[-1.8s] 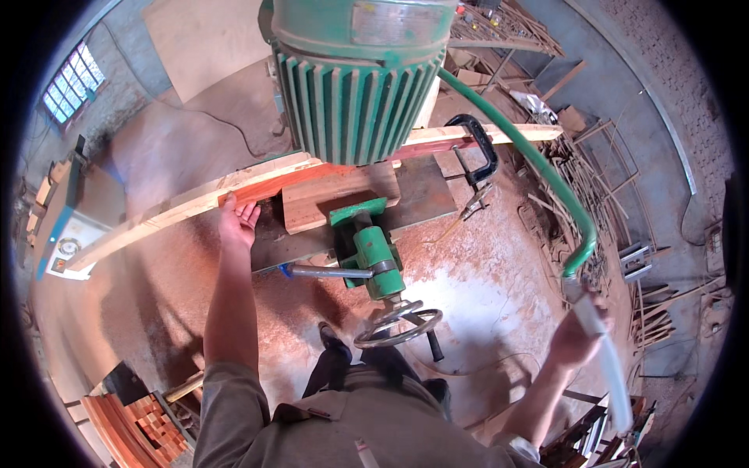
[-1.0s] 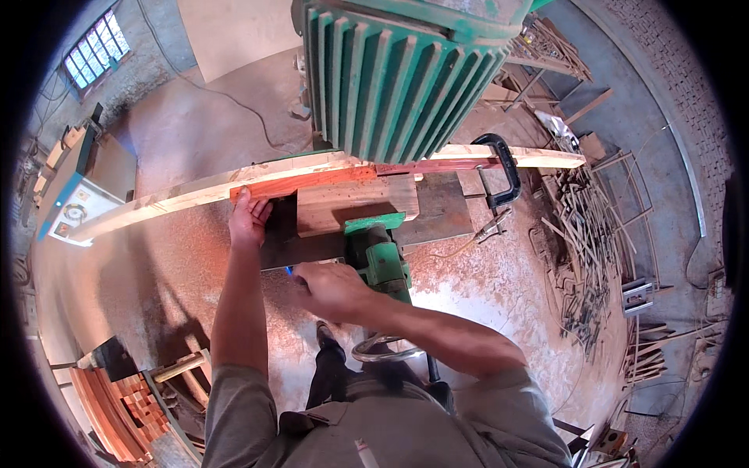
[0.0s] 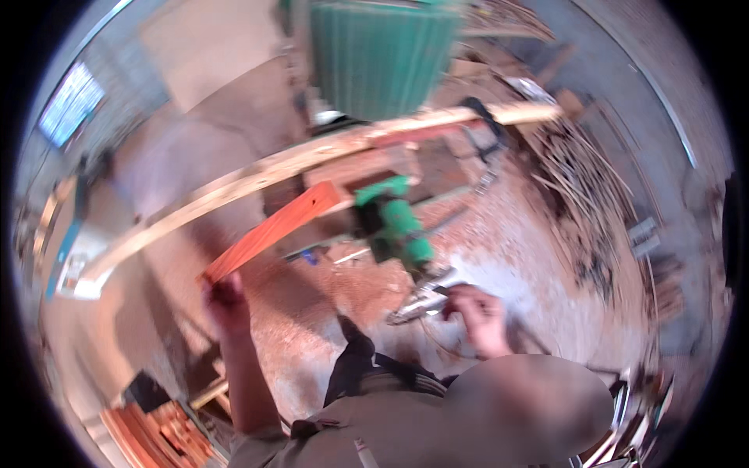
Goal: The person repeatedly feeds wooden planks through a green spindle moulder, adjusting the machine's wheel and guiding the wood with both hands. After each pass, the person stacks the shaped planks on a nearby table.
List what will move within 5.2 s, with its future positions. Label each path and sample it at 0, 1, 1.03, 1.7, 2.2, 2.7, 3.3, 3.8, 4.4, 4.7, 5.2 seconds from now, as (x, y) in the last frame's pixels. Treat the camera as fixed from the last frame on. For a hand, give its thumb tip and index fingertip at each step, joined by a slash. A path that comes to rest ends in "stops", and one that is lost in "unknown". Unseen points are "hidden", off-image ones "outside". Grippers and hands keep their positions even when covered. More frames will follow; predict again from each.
reddish wooden plank: (269, 232) outside outside outside outside hidden hidden hidden hidden hidden hidden
left hand: (204, 284)/(209, 275) (491, 402)/(492, 398) (491, 401)/(492, 397) (390, 381)/(386, 377) (366, 385)/(365, 380) (325, 425)/(317, 428) outside outside outside outside outside
right hand: (456, 300)/(449, 297) outside outside outside outside outside/(459, 467) (427, 404)/(429, 402) (392, 425)/(396, 422) (369, 432)/(372, 428) (352, 438)/(356, 433) (442, 399)/(440, 398)

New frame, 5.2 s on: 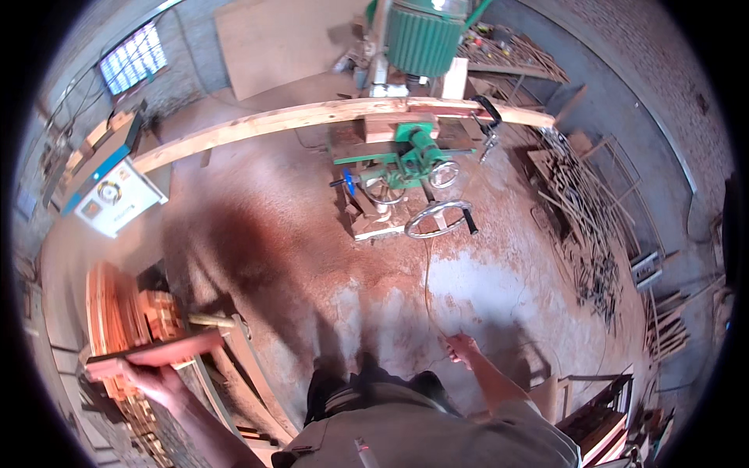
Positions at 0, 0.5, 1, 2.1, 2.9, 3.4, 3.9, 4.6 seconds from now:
reddish wooden plank: (156, 355) (291, 140) (342, 113) (363, 119) stops
long green feed lever with pale grip: (477, 13) hidden hidden hidden hidden hidden hidden (558, 95)
metal vise clamp lever: (459, 152) (459, 152) (459, 152) (438, 143) (396, 161) stops
left hand: (121, 359)/(127, 342) (233, 144)/(243, 142) (301, 114)/(305, 116) (327, 121)/(328, 124) stops
right hand: (447, 339)/(445, 342) (481, 316)/(478, 318) (480, 288)/(477, 293) (434, 121)/(431, 128) unknown

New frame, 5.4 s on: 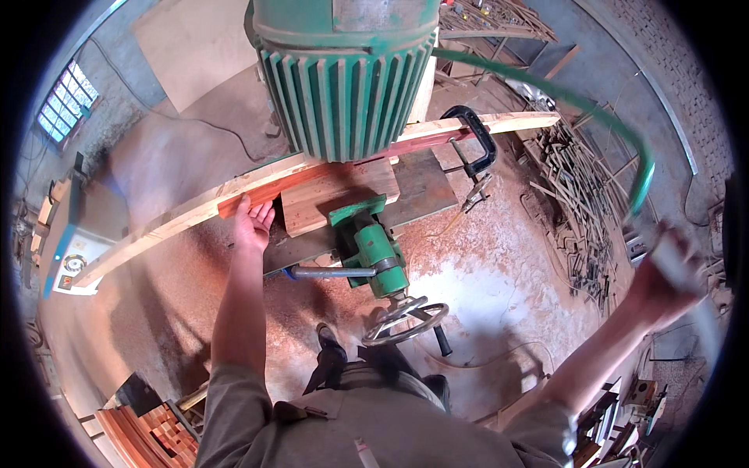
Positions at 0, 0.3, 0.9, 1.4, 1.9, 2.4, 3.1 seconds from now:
reddish wooden plank: (287, 184) (286, 183) (286, 185) (151, 224) (248, 252) (255, 202) (271, 192)
long green feed lever with pale grip: (614, 124) outside hidden hidden hidden hidden hidden
metal vise clamp lever: (331, 273) (331, 273) (433, 247) (424, 245) stops
left hand: (243, 196)/(254, 196) (248, 197)/(253, 195) (247, 198)/(253, 197) (147, 226)/(142, 222) (183, 289)/(179, 280) (181, 238)/(189, 234) (215, 210)/(216, 208)

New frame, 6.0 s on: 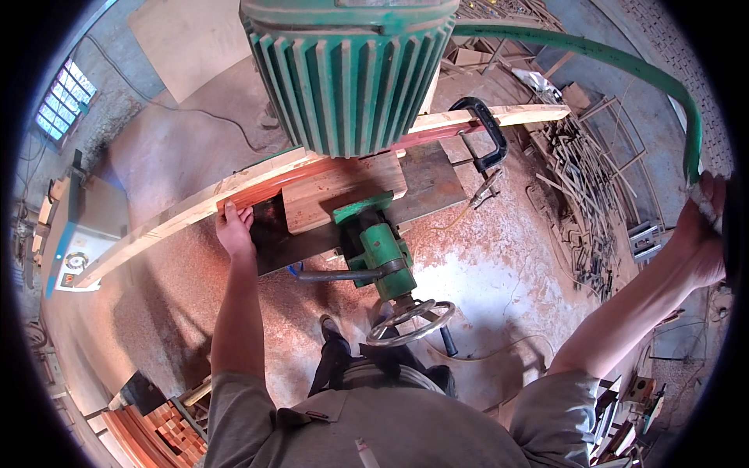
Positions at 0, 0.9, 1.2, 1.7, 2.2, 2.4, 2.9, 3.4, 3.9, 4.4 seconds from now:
reddish wooden plank: (284, 180) (284, 181) (284, 180) (286, 179) (292, 175) (292, 178) (271, 185) (288, 231) (500, 396) outside
long green feed lever with pale grip: (661, 80) (608, 162) (581, 175) (569, 191) outside hidden hidden hidden hidden hidden
left hand: (229, 202)/(233, 203) (229, 202)/(233, 203) (229, 201)/(233, 203) (229, 199)/(232, 200) (223, 199)/(233, 200) (228, 196)/(237, 196) (202, 209)/(211, 205) (206, 281)/(222, 270) (409, 401)/(421, 388) (454, 415)/(462, 407)

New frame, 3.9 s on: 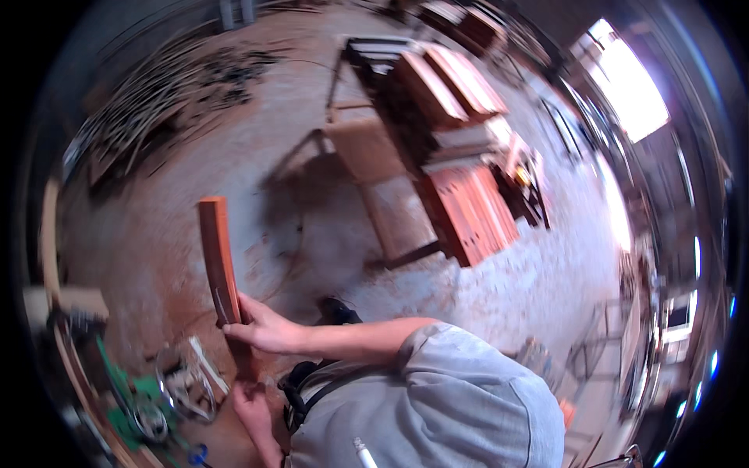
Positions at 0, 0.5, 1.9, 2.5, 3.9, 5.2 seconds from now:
reddish wooden plank: (226, 292) (484, 191) (501, 200) stops
left hand: (258, 387)/(243, 374) (295, 310)/(288, 297) (329, 283)/(323, 273) (438, 175)/(435, 167) (438, 174)/(441, 163) (421, 177)/(423, 170)
right hand: (229, 323)/(225, 295) (484, 214)/(490, 207) (478, 258)/(475, 263) (474, 262)/(472, 266) (471, 269)/(468, 271) (456, 276)/(451, 278)

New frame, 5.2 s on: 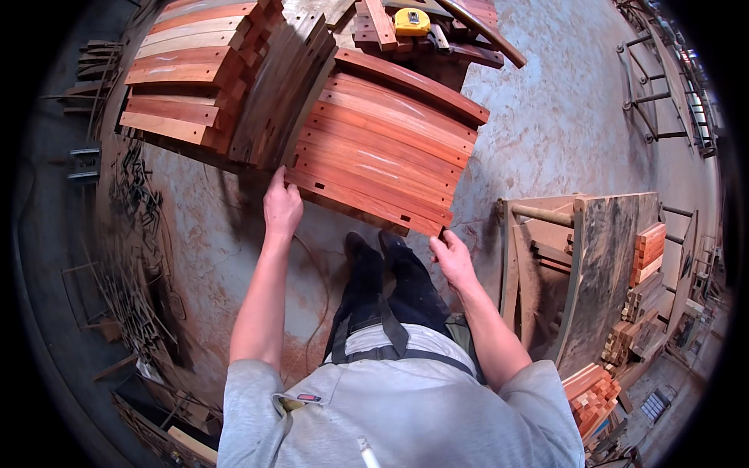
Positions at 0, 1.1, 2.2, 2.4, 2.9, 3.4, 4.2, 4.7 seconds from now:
metal air blow gun with hose: hidden hidden (256, 459) (256, 459) (261, 457) outside (249, 454) hidden
left hand: (289, 183)/(284, 167) (350, 202)/(349, 197) (387, 381)/(388, 378) (436, 386)/(436, 385) (445, 378)/(447, 381) (423, 385)/(426, 386) (426, 357)/(434, 348) (443, 364)/(448, 354)
right hand: (434, 239)/(433, 235) (456, 223)/(445, 220) (276, 361)/(282, 353) (257, 423)/(259, 417) (252, 455)/(254, 452) outside (243, 450)/(245, 452) (279, 456)/(276, 457)

